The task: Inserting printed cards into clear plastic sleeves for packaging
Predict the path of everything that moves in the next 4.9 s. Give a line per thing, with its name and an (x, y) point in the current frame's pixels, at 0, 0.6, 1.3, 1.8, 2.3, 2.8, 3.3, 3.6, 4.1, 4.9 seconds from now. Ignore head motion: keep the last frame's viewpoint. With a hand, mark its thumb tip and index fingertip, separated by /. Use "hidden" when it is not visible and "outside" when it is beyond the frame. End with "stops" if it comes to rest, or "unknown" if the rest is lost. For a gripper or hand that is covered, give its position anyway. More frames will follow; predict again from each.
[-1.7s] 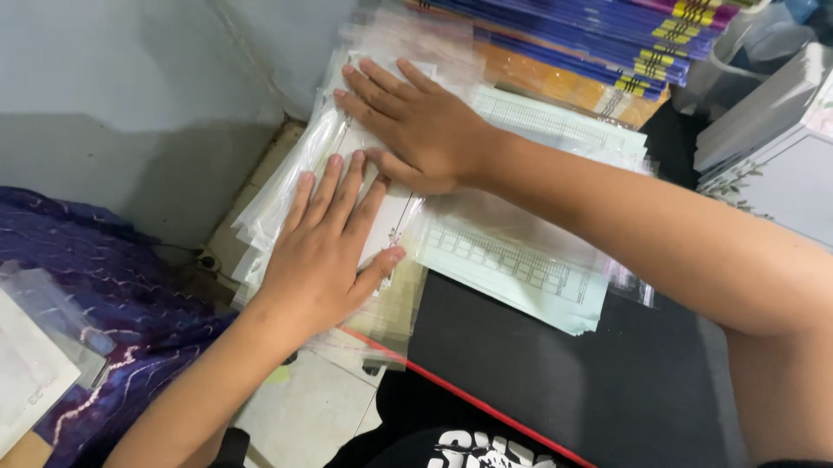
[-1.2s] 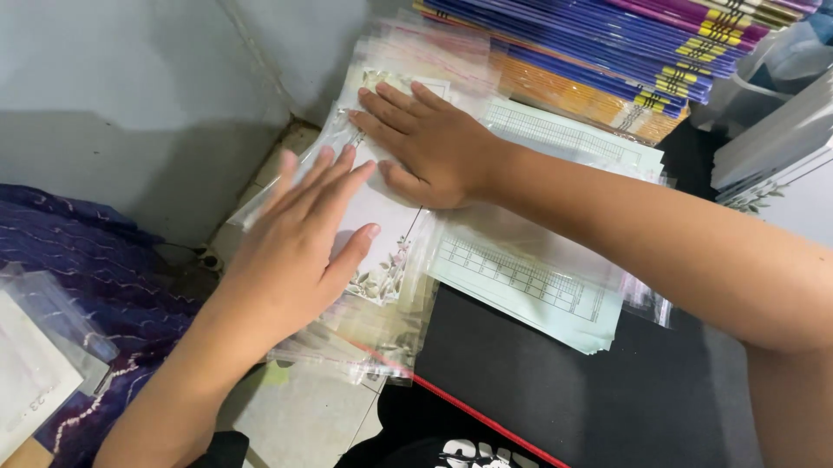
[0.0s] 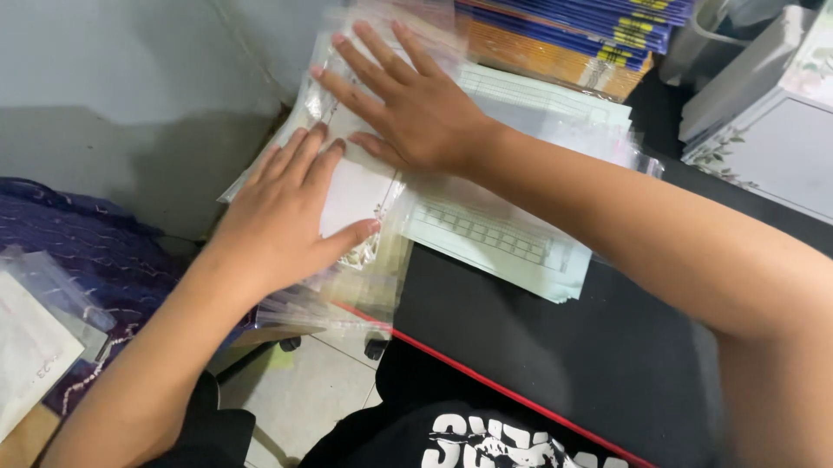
white floral invitation card: (781, 130) (781, 130) (781, 130) (817, 137) (819, 175) (639, 269) (643, 291) stops
left hand: (381, 224)/(338, 137) (519, 317)/(553, 265) (768, 197)/outside (832, 142)/outside outside (732, 257)/(723, 246) (683, 270)/(691, 246) (682, 283)/(675, 256) (694, 266)/(643, 247) (678, 265)/(639, 246)
right hand: (351, 143)/(317, 81) (706, 283)/(762, 285) (727, 298)/(779, 314) (732, 299)/(786, 313) (804, 306)/outside (801, 287)/outside (764, 283)/(776, 251) (765, 282)/(753, 264) (812, 265)/outside (770, 275)/(780, 251)

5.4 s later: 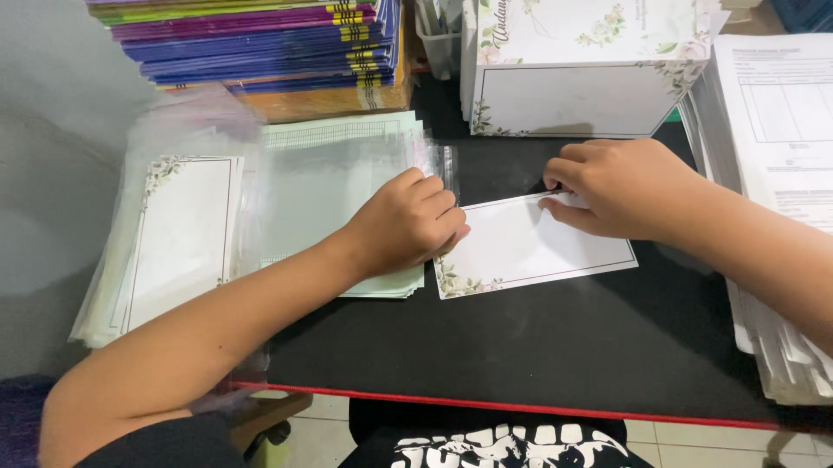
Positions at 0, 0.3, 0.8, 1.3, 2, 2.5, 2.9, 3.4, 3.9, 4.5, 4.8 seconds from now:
left hand: (465, 219)/(430, 229) (464, 231)/(430, 232) (424, 226)/(433, 247) (392, 241)/(412, 262) (427, 243)/(439, 242) (506, 289)/(508, 213) (505, 343)/(504, 249) (557, 338)/(556, 252) (608, 296)/(626, 229) (612, 325)/(660, 262) (601, 380)/(660, 297)
right hand: (548, 203)/(556, 182) (546, 205)/(554, 188) (560, 215)/(553, 204) (560, 214)/(567, 204) (562, 207)/(580, 211) (542, 231)/(533, 191) (560, 199)/(575, 191) (566, 197)/(578, 188) (577, 168)/(579, 166) (584, 166)/(587, 167) (586, 168)/(590, 169)

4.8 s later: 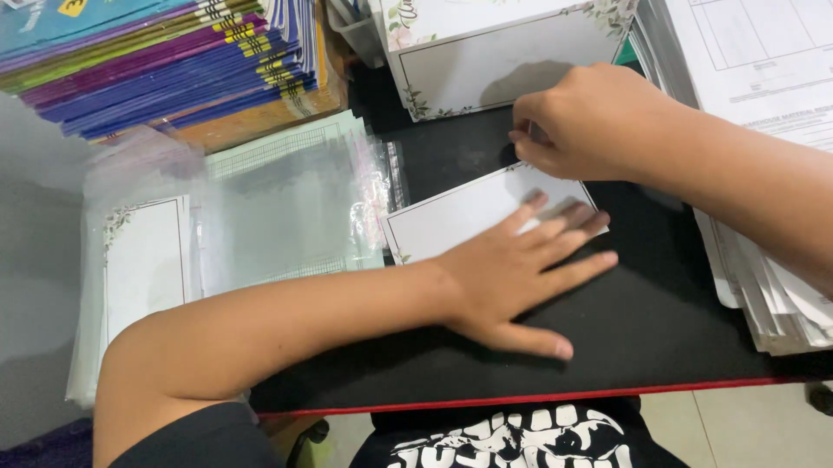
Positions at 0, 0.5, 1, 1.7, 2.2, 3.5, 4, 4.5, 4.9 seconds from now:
white floral invitation card: (495, 224) (495, 226) (470, 233) (495, 213) (496, 219) (469, 199) (473, 173) (479, 172) (482, 172)
clear plastic sleeve: hidden hidden hidden hidden hidden (278, 219) (273, 217) (268, 211) (247, 212)
left hand: (566, 362)/(616, 264) (503, 340)/(514, 239) (488, 377)/(486, 279) (525, 375)/(508, 280) (496, 337)/(484, 243) (351, 196)/(328, 207) (317, 268)/(301, 189) (312, 274)/(277, 199) (327, 308)/(279, 195)
right hand: (525, 136)/(534, 135) (520, 149)/(531, 147) (479, 222)/(465, 208) (521, 193)/(506, 181) (498, 190)/(495, 184) (484, 161)/(522, 154) (478, 148)/(481, 113) (485, 209)/(462, 155) (491, 210)/(497, 120)

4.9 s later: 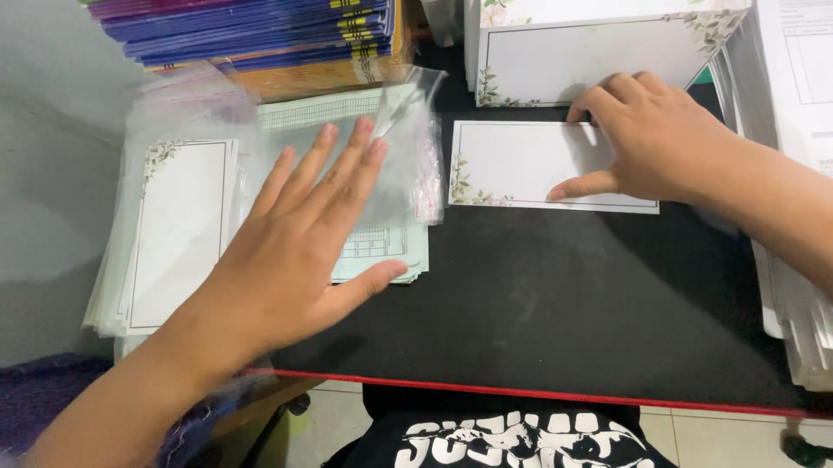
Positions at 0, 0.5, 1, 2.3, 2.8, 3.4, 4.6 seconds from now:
clear plastic sleeve: (349, 156) (576, 222) (506, 220) (483, 236) (475, 236) (471, 236) (545, 175)
left hand: (401, 269)/(382, 145) (483, 278)/(519, 223) (437, 179)/(465, 129) (457, 207)/(486, 208) (463, 227)/(459, 229) (445, 212)/(479, 197) (460, 240)/(455, 231)
right hand: (557, 204)/(577, 116) (575, 189)/(565, 101) (566, 177)/(543, 95) (565, 134)/(562, 143) (564, 151)/(548, 149) (570, 124)/(560, 129) (650, 29)/(647, 71)

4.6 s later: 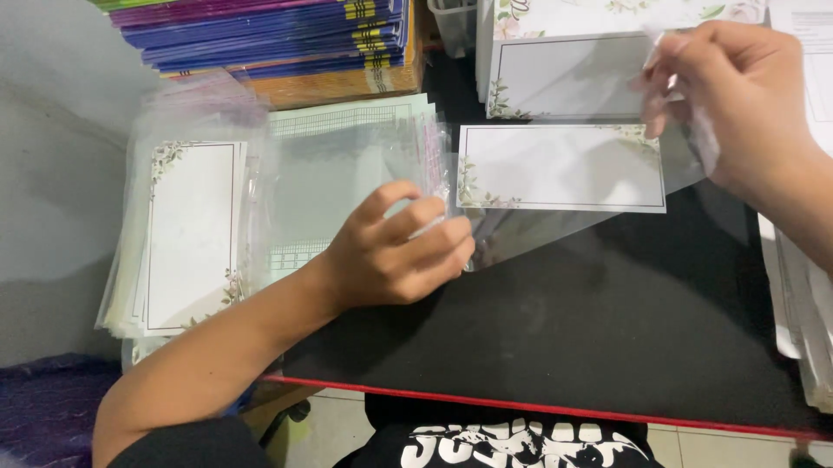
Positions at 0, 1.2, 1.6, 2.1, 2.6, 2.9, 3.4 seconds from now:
clear plastic sleeve: (553, 189) (448, 211) (452, 210) (454, 202) (461, 219) (467, 225) (467, 230)
left hand: (469, 251)/(463, 242) (492, 294)/(521, 243) (489, 307)/(512, 239) (489, 305)/(504, 237) (488, 319)/(502, 266) (488, 318)/(485, 275) (487, 287)/(481, 285)
right hand: (658, 47)/(656, 87) (569, 209)/(526, 196) (563, 199)/(536, 190) (581, 172)/(570, 127) (575, 193)/(586, 132) (575, 211)/(594, 121) (573, 214)/(618, 121)

